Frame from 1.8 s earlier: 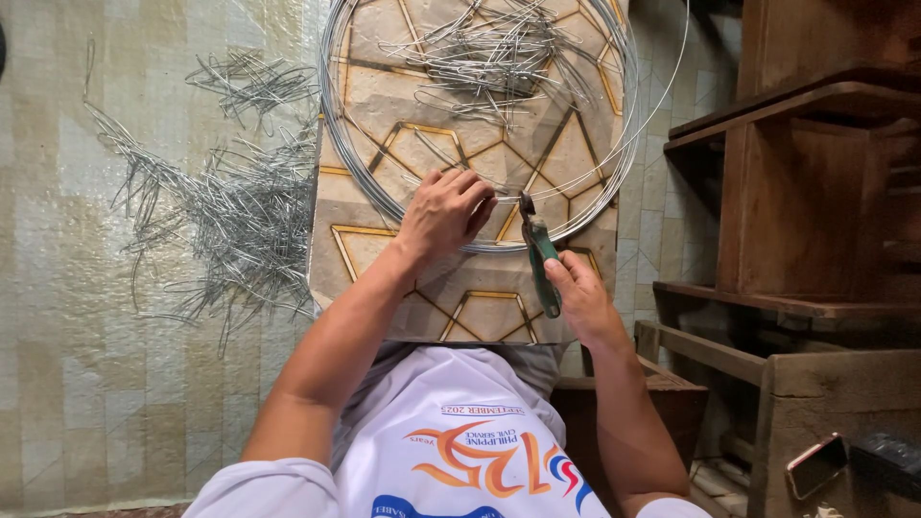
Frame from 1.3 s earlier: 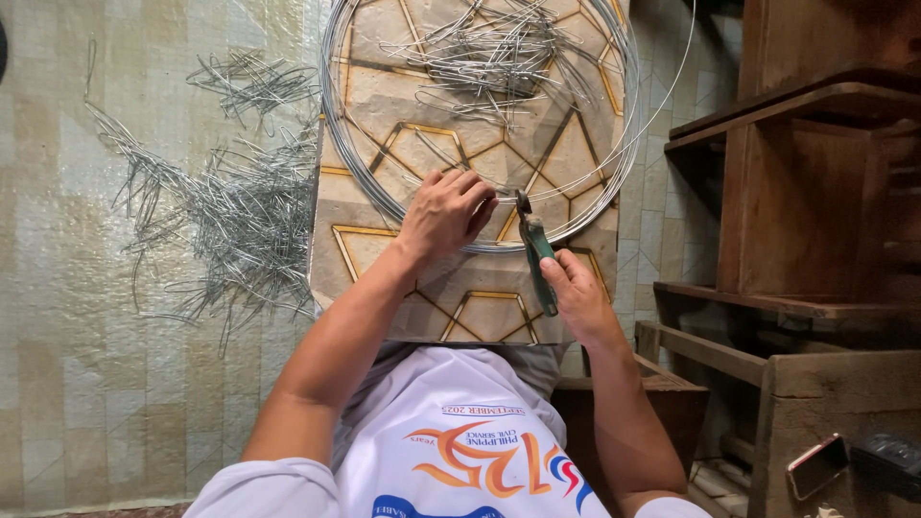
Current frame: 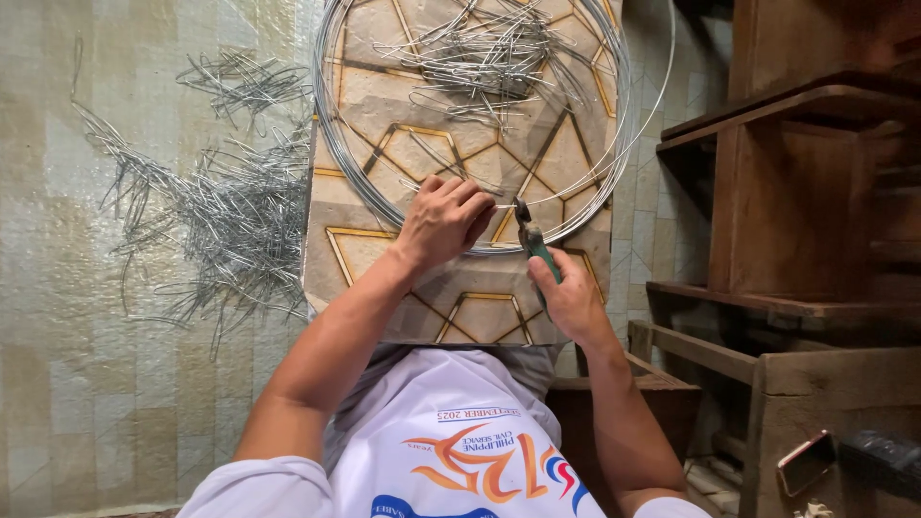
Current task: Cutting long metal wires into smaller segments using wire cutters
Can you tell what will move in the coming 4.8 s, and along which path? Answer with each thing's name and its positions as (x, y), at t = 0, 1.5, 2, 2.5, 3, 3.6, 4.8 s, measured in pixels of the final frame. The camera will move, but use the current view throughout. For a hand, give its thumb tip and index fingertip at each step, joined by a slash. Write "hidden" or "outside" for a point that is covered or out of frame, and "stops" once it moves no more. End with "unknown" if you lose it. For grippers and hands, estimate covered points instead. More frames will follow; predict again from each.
green-handled wire cutters: (534, 248) (532, 248) (530, 236) (526, 236) (525, 240) (538, 243) (556, 221)
large coil of silver wire: (471, 101) (477, 100) (480, 99) (481, 101) (480, 101) (484, 104) (484, 87)
left hand: (490, 206)/(489, 204) (491, 215)/(485, 213) (494, 214)/(490, 207) (494, 209)/(487, 206) (494, 211)/(490, 204) (547, 192)/(536, 188) (547, 197)/(541, 193)
right hand: (532, 258)/(531, 255) (513, 267)/(534, 263) (518, 263)/(534, 267) (518, 260)/(529, 264) (518, 260)/(528, 262) (518, 263)/(528, 263) (525, 251)/(540, 251)

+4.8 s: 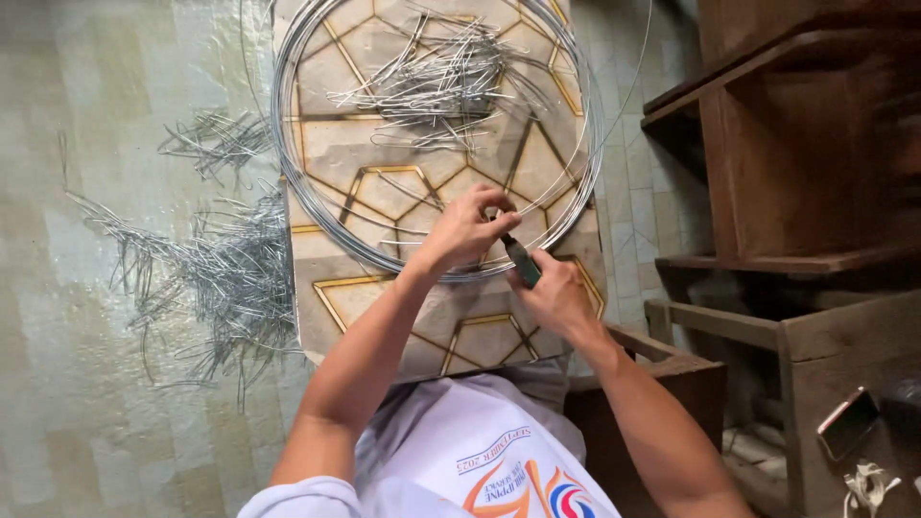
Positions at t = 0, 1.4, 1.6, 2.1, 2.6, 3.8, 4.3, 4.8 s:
green-handled wire cutters: (520, 258) (522, 341) stops
small bunch of short wire segments: (423, 233) (416, 253) (409, 256) (428, 228) (444, 204) (452, 179) stops
left hand: (518, 220)/(513, 216) (511, 255)/(501, 251) (509, 248)/(501, 246) (538, 217)/(517, 214) (440, 231)/(444, 221) (428, 206)/(419, 200) (426, 221)/(421, 206) (408, 199)/(404, 193)
right hand: (508, 276)/(524, 272) (545, 197)/(549, 198) (538, 220)/(533, 210) (515, 232)/(524, 226) (512, 230)/(517, 226) (519, 232)/(523, 217) (532, 221)/(536, 206) (525, 236)/(533, 225)

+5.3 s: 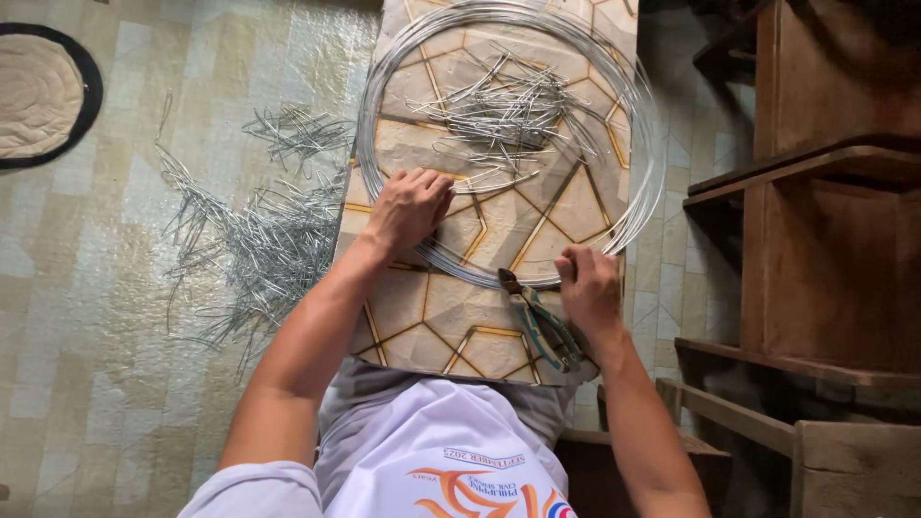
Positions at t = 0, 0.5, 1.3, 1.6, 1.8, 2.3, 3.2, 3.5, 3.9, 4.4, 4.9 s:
large coil of silver wire: (505, 145) (515, 157) (513, 150) (516, 157) (516, 159) (522, 164) (527, 160) (526, 157) (520, 151) stops
left hand: (451, 191)/(448, 187) (466, 201)/(473, 186) (477, 202)/(488, 195) (476, 198)/(488, 194) (479, 205)/(490, 197) (480, 225)/(490, 211) (466, 195)/(477, 183) (466, 187)/(472, 175) (469, 191)/(477, 174) (479, 209)/(488, 188) (491, 229)/(501, 205)
right hand: (552, 261)/(563, 255) (538, 251)/(548, 251) (527, 235)/(535, 233) (524, 236)/(534, 233) (512, 243)/(524, 240) (504, 248)/(520, 248) (499, 266)/(512, 276) (491, 261)/(501, 266) (489, 259)/(492, 258) (506, 247)/(513, 242) (514, 247)/(523, 247)

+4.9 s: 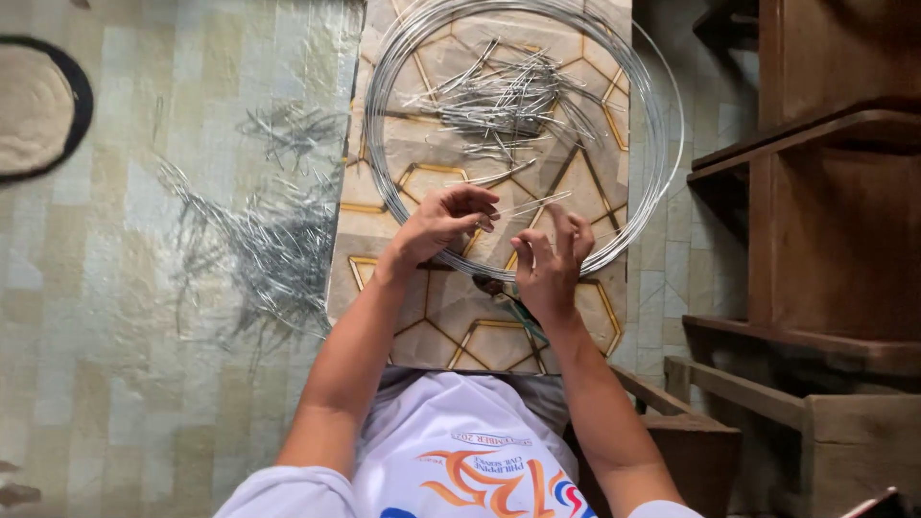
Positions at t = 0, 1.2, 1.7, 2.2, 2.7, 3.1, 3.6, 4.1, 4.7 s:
left hand: (490, 221)/(499, 196) (473, 196)/(469, 179) (487, 220)/(489, 201) (488, 220)/(490, 206) (488, 221)/(491, 208) (488, 220)/(492, 210) (490, 222)/(492, 210) (489, 220)/(490, 211) (473, 205)/(472, 197)

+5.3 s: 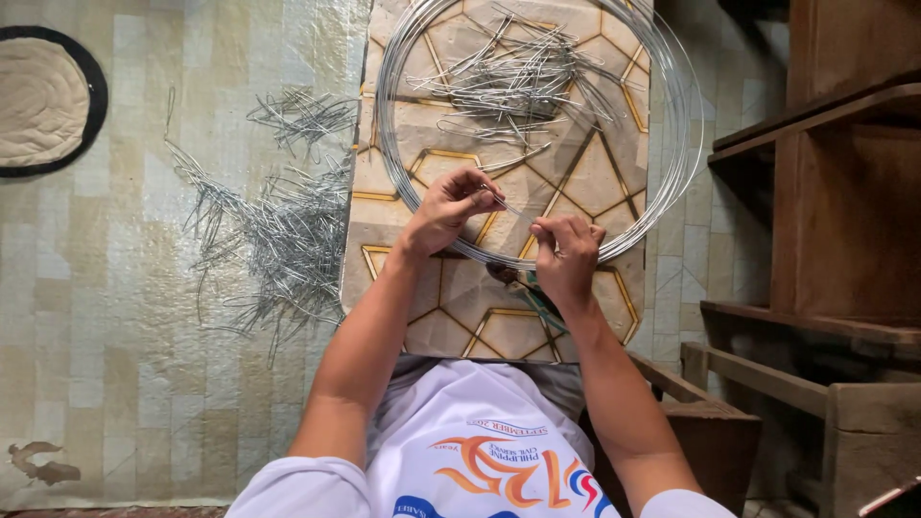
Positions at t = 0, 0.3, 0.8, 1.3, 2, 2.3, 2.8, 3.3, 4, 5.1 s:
left hand: (493, 193)/(495, 185) (495, 192)/(499, 184) (493, 196)/(498, 191) (488, 192)/(492, 184) (494, 188)/(500, 183) (499, 185)/(494, 167) (525, 242)/(522, 228) (516, 238)/(516, 235) (505, 232)/(508, 230) (511, 217)/(507, 221)
right hand: (528, 226)/(533, 225) (530, 224)/(536, 224) (530, 228)/(537, 224) (530, 229)/(533, 221) (543, 226)/(538, 226) (538, 230)/(533, 232) (537, 239)/(531, 238) (531, 239)/(526, 234) (525, 233)/(535, 219) (543, 222)/(554, 214)

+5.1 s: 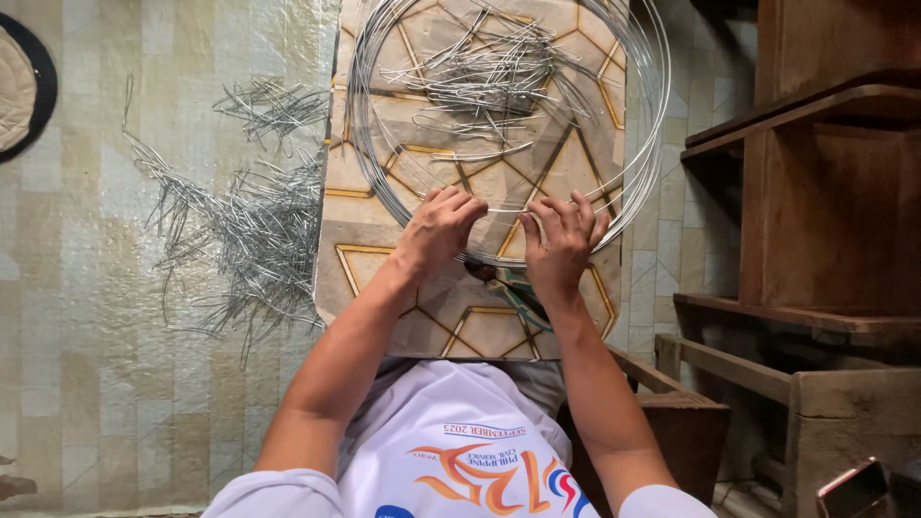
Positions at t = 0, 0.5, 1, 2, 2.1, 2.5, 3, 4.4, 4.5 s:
left hand: (485, 211)/(481, 215) (483, 213)/(488, 214) (495, 218)/(495, 218) (502, 221)/(495, 220) (501, 219)/(494, 223) stops
right hand: (518, 216)/(529, 207) (516, 220)/(518, 208) (518, 223)/(523, 222) (517, 220)/(520, 219) (518, 220)/(521, 218) (514, 218)/(517, 213) (519, 216)/(532, 200) (510, 321)/(526, 301) (511, 318)/(524, 302)

